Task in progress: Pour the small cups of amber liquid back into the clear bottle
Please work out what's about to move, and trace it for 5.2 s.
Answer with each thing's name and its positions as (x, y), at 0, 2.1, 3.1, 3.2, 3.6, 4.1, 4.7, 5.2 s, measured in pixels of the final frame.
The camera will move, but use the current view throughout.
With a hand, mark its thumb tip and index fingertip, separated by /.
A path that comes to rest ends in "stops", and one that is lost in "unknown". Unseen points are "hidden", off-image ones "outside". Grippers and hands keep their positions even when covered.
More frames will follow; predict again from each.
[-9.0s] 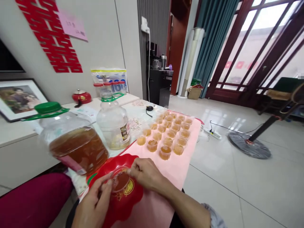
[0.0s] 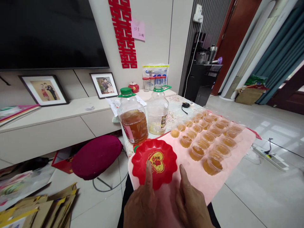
clear plastic bottle with green handle: (158, 112) (159, 112) (159, 128) (159, 130) (159, 142) stops
right hand: (180, 187)/(182, 165) (157, 85)/(161, 80) unknown

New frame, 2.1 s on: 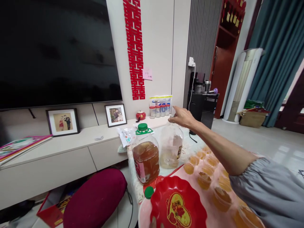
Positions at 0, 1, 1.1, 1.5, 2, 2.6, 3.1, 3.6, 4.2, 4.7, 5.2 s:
clear plastic bottle with green handle: (171, 144) (176, 165) (177, 169) (182, 187) (176, 185) (176, 186) (176, 185) (179, 185) (185, 181) (186, 181) (187, 181)
small clear plastic cup: (250, 219) (250, 219) (250, 219) (250, 219) (250, 219) (249, 217) (251, 218) outside (227, 164) (207, 139) (201, 135)

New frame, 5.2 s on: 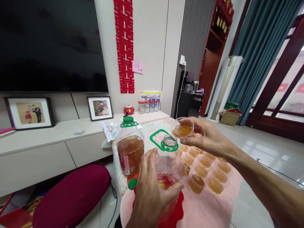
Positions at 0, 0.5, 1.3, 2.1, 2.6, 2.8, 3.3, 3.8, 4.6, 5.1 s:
small clear plastic cup: (183, 129) (181, 128) (180, 128) (179, 128) (179, 129) (178, 129) (178, 129) (177, 128) (172, 129) (173, 126)
right hand: (180, 139)/(177, 125) (180, 138)/(177, 124) (181, 137)/(175, 124) (180, 137)/(173, 124) (180, 135)/(174, 126) (180, 134)/(173, 123) (178, 132)/(172, 120) (187, 130)/(170, 119) (182, 124)/(161, 121) (182, 129)/(167, 118)

